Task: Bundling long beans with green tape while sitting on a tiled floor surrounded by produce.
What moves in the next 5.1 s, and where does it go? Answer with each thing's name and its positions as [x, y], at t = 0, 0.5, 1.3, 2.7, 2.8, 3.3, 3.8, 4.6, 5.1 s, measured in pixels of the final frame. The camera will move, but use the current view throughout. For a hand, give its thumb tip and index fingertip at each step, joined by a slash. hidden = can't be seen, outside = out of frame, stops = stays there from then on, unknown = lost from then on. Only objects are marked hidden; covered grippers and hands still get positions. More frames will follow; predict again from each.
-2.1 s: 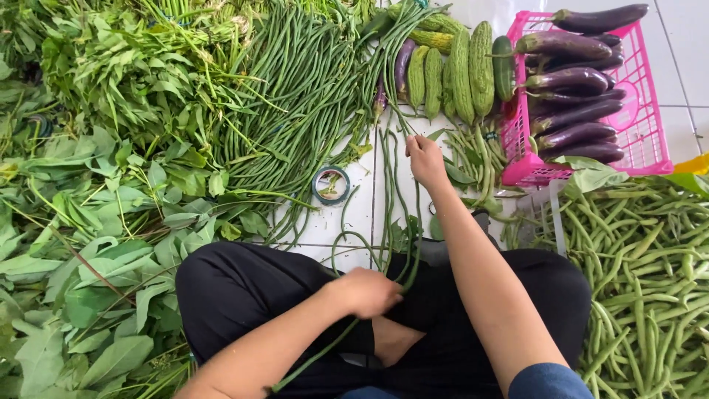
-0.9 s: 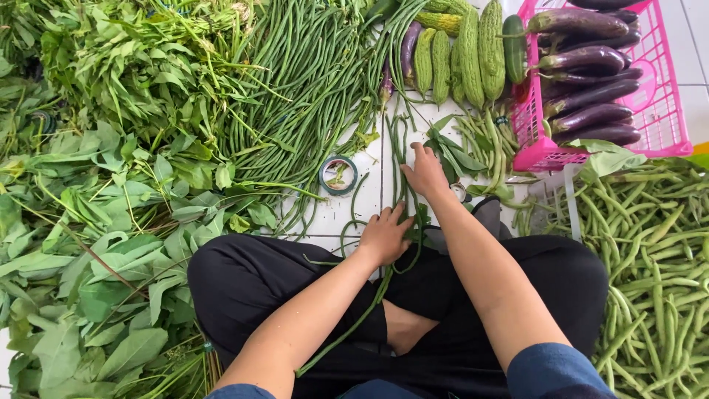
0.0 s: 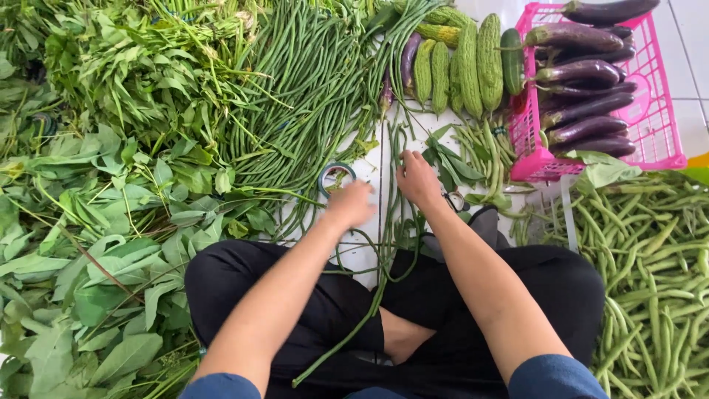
left hand: [375, 207]/[374, 192] [313, 157]/[310, 160] [374, 190]/[377, 190] [398, 257]/[386, 260] [390, 256]/[378, 252] [394, 221]/[385, 203] [395, 226]/[397, 196] [322, 171]/[322, 159] [282, 129]/[280, 128]
right hand: [403, 167]/[404, 158] [406, 167]/[403, 159] [389, 136]/[371, 144] [393, 176]/[407, 181] [394, 176]/[411, 177] [402, 168]/[412, 176] [400, 168]/[405, 150] [405, 170]/[403, 159] [408, 164]/[405, 155]

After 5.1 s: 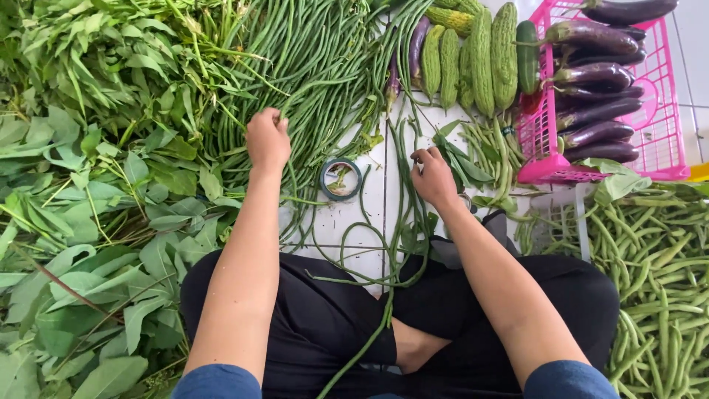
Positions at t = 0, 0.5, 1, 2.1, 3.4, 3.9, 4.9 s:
bunch of long beans: [405, 222] [426, 239] [426, 239] [426, 239] [419, 229] stops
single long bean: [294, 183] [359, 211] [395, 219] [439, 222] hidden hidden hidden
left hand: [283, 125]/[280, 123] [415, 216]/[413, 215] [408, 205]/[410, 213] [451, 242]/[445, 259] [409, 236]/[407, 214] [401, 226]/[394, 207] [401, 228]/[401, 197]
right hand: [416, 169]/[413, 159] [398, 154]/[394, 148] [421, 162]/[424, 163] [446, 116]/[454, 105] [406, 178]/[412, 169] [402, 178]/[415, 171] [412, 181]/[413, 166]

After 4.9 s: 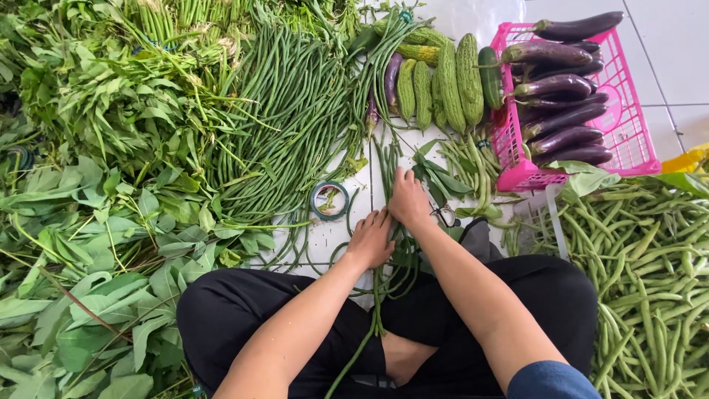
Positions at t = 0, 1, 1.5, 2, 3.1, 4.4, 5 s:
bunch of long beans: [399, 242] [399, 223] [394, 219] [404, 217] [404, 217] [403, 229] [405, 226]
single long bean: hidden hidden [287, 195] [352, 197] [452, 255] [414, 272] hidden
left hand: [392, 241]/[390, 212] [307, 175]/[299, 160] [296, 144]/[288, 147] [367, 182]/[374, 179] [450, 317]/[439, 308] [414, 349]/[390, 352] [385, 222]/[382, 225]
right hand: [401, 196]/[400, 182] [391, 190]/[393, 180] [387, 188]/[389, 178] [375, 184]/[369, 166] [436, 134]/[434, 148] [387, 181]/[386, 155] [388, 174]/[383, 166]

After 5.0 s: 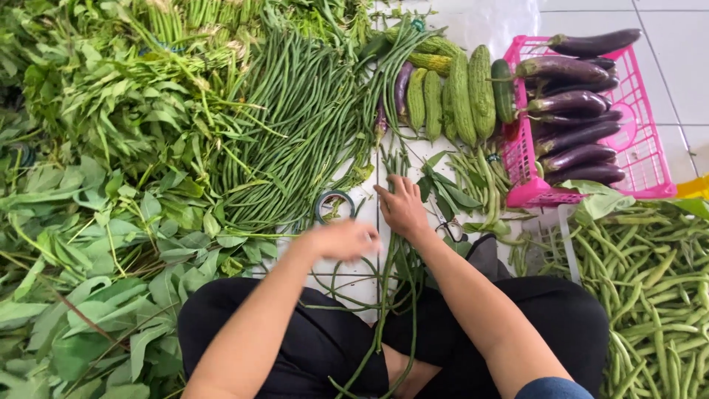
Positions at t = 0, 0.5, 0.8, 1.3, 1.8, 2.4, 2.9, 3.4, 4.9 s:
bunch of long beans: [399, 255] [397, 246] [399, 247] [394, 239] [394, 239] [400, 240] [399, 243] [400, 252] [388, 226]
single long bean: hidden hidden [287, 202] [345, 215] [432, 208] [411, 263] hidden hidden hidden
left hand: [378, 249]/[376, 251] [301, 172]/[295, 157] [308, 175]/[307, 179] [369, 165]/[369, 172] [437, 236]/[425, 249] [411, 308]/[401, 300] [405, 275]/[393, 259] [397, 257]/[390, 237] [267, 130]/[267, 128]
right hand: [381, 195]/[377, 186] [399, 194]/[394, 170] [404, 196]/[399, 173] [385, 151]/[371, 139] [455, 114]/[440, 123] [385, 178]/[396, 153] [374, 195]/[385, 162] [379, 201]/[380, 169] [378, 184]/[377, 162]

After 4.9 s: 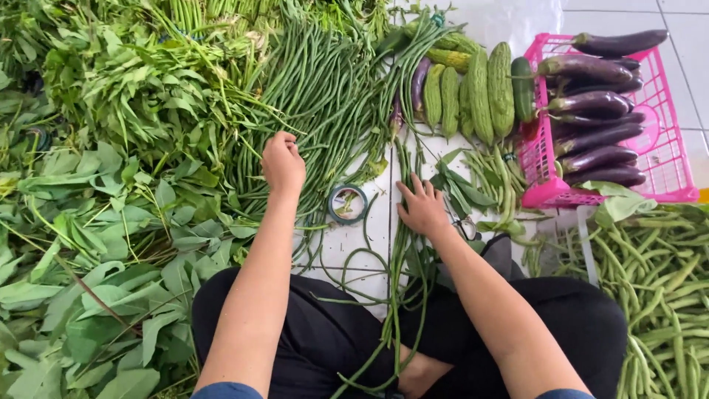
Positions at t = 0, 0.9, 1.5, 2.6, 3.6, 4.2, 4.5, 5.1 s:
roll of green tape: [347, 203] [347, 203] [347, 203] [355, 210] [376, 236] [373, 236] [401, 205] [413, 204]
bunch of long beans: [408, 253] [418, 241] [423, 252] [410, 262] [414, 265] stops
single long bean: [297, 194] [452, 243] [426, 252] hidden hidden hidden hidden hidden
left hand: [293, 148]/[293, 146] [437, 286]/[445, 272] [424, 250]/[422, 243] [366, 229]/[355, 210] [377, 224]/[380, 218] [376, 256]/[373, 243] [395, 218]/[391, 209] [405, 220]/[405, 195]
right hand: [399, 207]/[400, 185] [455, 157]/[441, 154] [421, 179]/[425, 175] [395, 209]/[405, 178] [408, 207]/[415, 206] [413, 208]/[414, 206] [411, 199]/[405, 192] [391, 222]/[413, 176]

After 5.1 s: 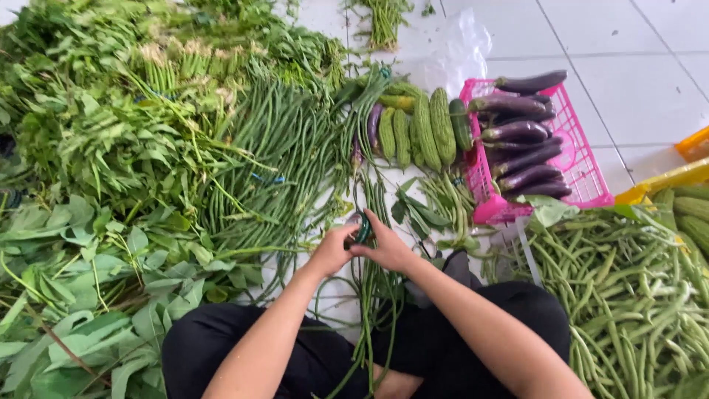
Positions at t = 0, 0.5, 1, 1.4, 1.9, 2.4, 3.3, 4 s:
left hand: [365, 251]/[363, 229] [353, 237]/[354, 229] [358, 248]/[357, 239] [354, 244]/[364, 234] [358, 232]/[360, 236] [364, 257]/[364, 229] stops
right hand: [350, 253]/[366, 211] [356, 247]/[359, 220] [358, 253]/[366, 221] [357, 249]/[370, 223] [359, 246]/[359, 230] [367, 239]/[370, 233] [369, 241]/[372, 228] [371, 247]/[376, 239]

